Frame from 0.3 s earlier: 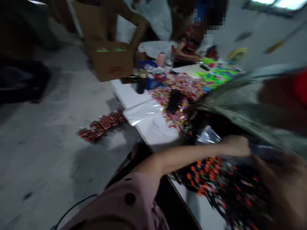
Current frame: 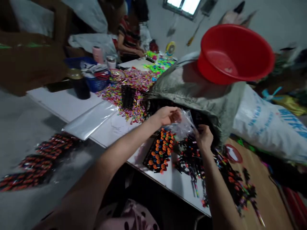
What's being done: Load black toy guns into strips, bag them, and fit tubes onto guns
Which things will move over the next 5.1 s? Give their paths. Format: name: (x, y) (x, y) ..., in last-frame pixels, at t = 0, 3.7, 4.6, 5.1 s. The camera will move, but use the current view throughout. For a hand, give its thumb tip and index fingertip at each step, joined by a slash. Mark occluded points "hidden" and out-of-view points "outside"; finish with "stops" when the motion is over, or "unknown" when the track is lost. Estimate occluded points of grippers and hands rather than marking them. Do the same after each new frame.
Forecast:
strip loaded with orange-tipped black toy guns: (160, 151) (142, 194) (145, 196) (137, 189)
clear plastic packing bag: (183, 125) (149, 165) (148, 185) (133, 161)
left hand: (182, 109)/(180, 113) (141, 167)/(142, 168) (133, 215)/(126, 211) (126, 111)/(114, 114)

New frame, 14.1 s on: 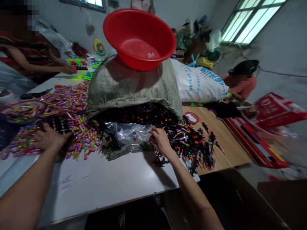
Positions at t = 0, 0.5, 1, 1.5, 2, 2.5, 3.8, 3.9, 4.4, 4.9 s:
black plastic grid strip: (58, 131) (125, 179) (136, 180) (138, 187) (136, 192) (140, 181) (135, 179) stops
black toy gun with orange tip: hidden hidden (143, 161) (142, 158) (130, 172) (120, 164) hidden hidden (126, 167) hidden
black toy gun with orange tip: hidden hidden hidden hidden hidden (155, 131) (135, 176) (134, 179) hidden hidden
black toy gun with orange tip: hidden hidden hidden hidden hidden hidden hidden hidden (165, 138) (150, 144)
left hand: (74, 130)/(47, 123) (125, 171)/(121, 167) (131, 185)/(133, 173) (140, 191)/(137, 179) (140, 190)/(137, 181) (142, 188)/(137, 179) (132, 154)/(132, 154) (133, 155)/(133, 155) (130, 151)/(130, 152) (131, 153)/(132, 161)
right hand: (153, 136)/(149, 131) (182, 125)/(179, 125) (151, 163)/(146, 161) (135, 166)/(136, 164) (127, 168)/(128, 166) (160, 131)/(156, 131) (132, 172)/(133, 170) (133, 173)/(133, 171) (164, 139)/(161, 139) (153, 151)/(154, 150)

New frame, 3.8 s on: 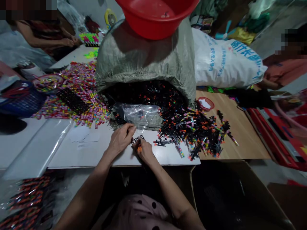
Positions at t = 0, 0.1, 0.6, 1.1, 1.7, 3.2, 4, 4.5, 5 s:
crumpled clear plastic bag: (138, 115) (138, 115) (138, 115) (138, 115) (138, 115) (138, 115) (144, 116) (139, 112) (130, 110)
black toy gun with orange tip: hidden hidden (130, 138) hidden hidden hidden (118, 131) stops
black toy gun with orange tip: hidden hidden (170, 118) (153, 122) (151, 144) (131, 158) (121, 146) (121, 146) hidden
black toy gun with orange tip: hidden hidden hidden hidden hidden hidden (155, 129) (152, 148) (140, 149)
left hand: (134, 126)/(135, 127) (134, 127)/(135, 128) (132, 123)/(133, 126) (132, 125)/(134, 134) (132, 124)/(133, 132) (121, 130)/(124, 133) (130, 114)/(131, 106) (126, 108)/(129, 107) (125, 121)/(125, 110)
right hand: (135, 144)/(135, 143) (135, 146)/(135, 144) (169, 119)/(166, 120) (156, 129)/(157, 128) (136, 146)/(137, 145) (129, 153)/(127, 152) (160, 131)/(160, 132) (143, 149)/(144, 148) (130, 151)/(128, 149)

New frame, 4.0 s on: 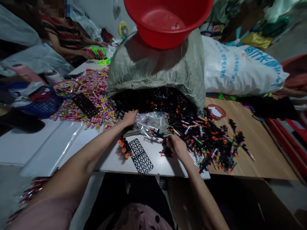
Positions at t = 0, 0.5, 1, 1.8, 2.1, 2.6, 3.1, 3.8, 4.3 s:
black plastic grid strip: (141, 156) (141, 156) (141, 156) (141, 150) (141, 154) (139, 150) (141, 146) (144, 151) (143, 151)
crumpled clear plastic bag: (151, 122) (145, 118) (136, 117) stops
black toy gun with orange tip: (161, 136) (157, 157) (145, 157) hidden hidden hidden hidden hidden hidden
black toy gun with orange tip: hidden hidden hidden hidden (172, 142) (149, 150) (152, 155) hidden hidden
left hand: (137, 120)/(138, 112) (133, 113)/(136, 113) (132, 128)/(133, 117) (137, 139)/(137, 131) (137, 137)/(136, 129) (130, 159)/(132, 154) (135, 157)/(137, 151) (133, 154)/(136, 150) (133, 153)/(134, 150)
right hand: (167, 139)/(166, 139) (148, 157)/(149, 156) (135, 158)/(133, 156) (135, 155)/(132, 153) (174, 140)/(169, 138) (143, 154)/(145, 153) (141, 156)/(141, 155) (172, 135)/(171, 133) (174, 135)/(171, 134)

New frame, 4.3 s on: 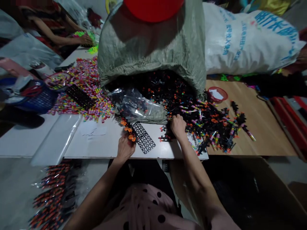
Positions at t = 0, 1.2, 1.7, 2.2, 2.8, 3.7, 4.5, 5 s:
black plastic grid strip: (143, 137) (143, 132) (143, 130) (142, 133) (141, 136) (139, 134) (141, 134) (141, 132)
black toy gun with orange tip: (169, 125) (158, 138) (138, 137) hidden hidden hidden hidden hidden
black toy gun with orange tip: hidden hidden hidden (151, 138) (154, 131) (148, 147) hidden hidden
black toy gun with orange tip: hidden hidden hidden hidden hidden hidden (156, 122) (155, 142)
right hand: (173, 120)/(171, 120) (141, 141)/(142, 140) (139, 140)/(140, 138) (156, 134)/(153, 135) (155, 139)/(155, 134) (142, 146)/(139, 144) (166, 126)/(164, 126) (142, 144)/(142, 143)

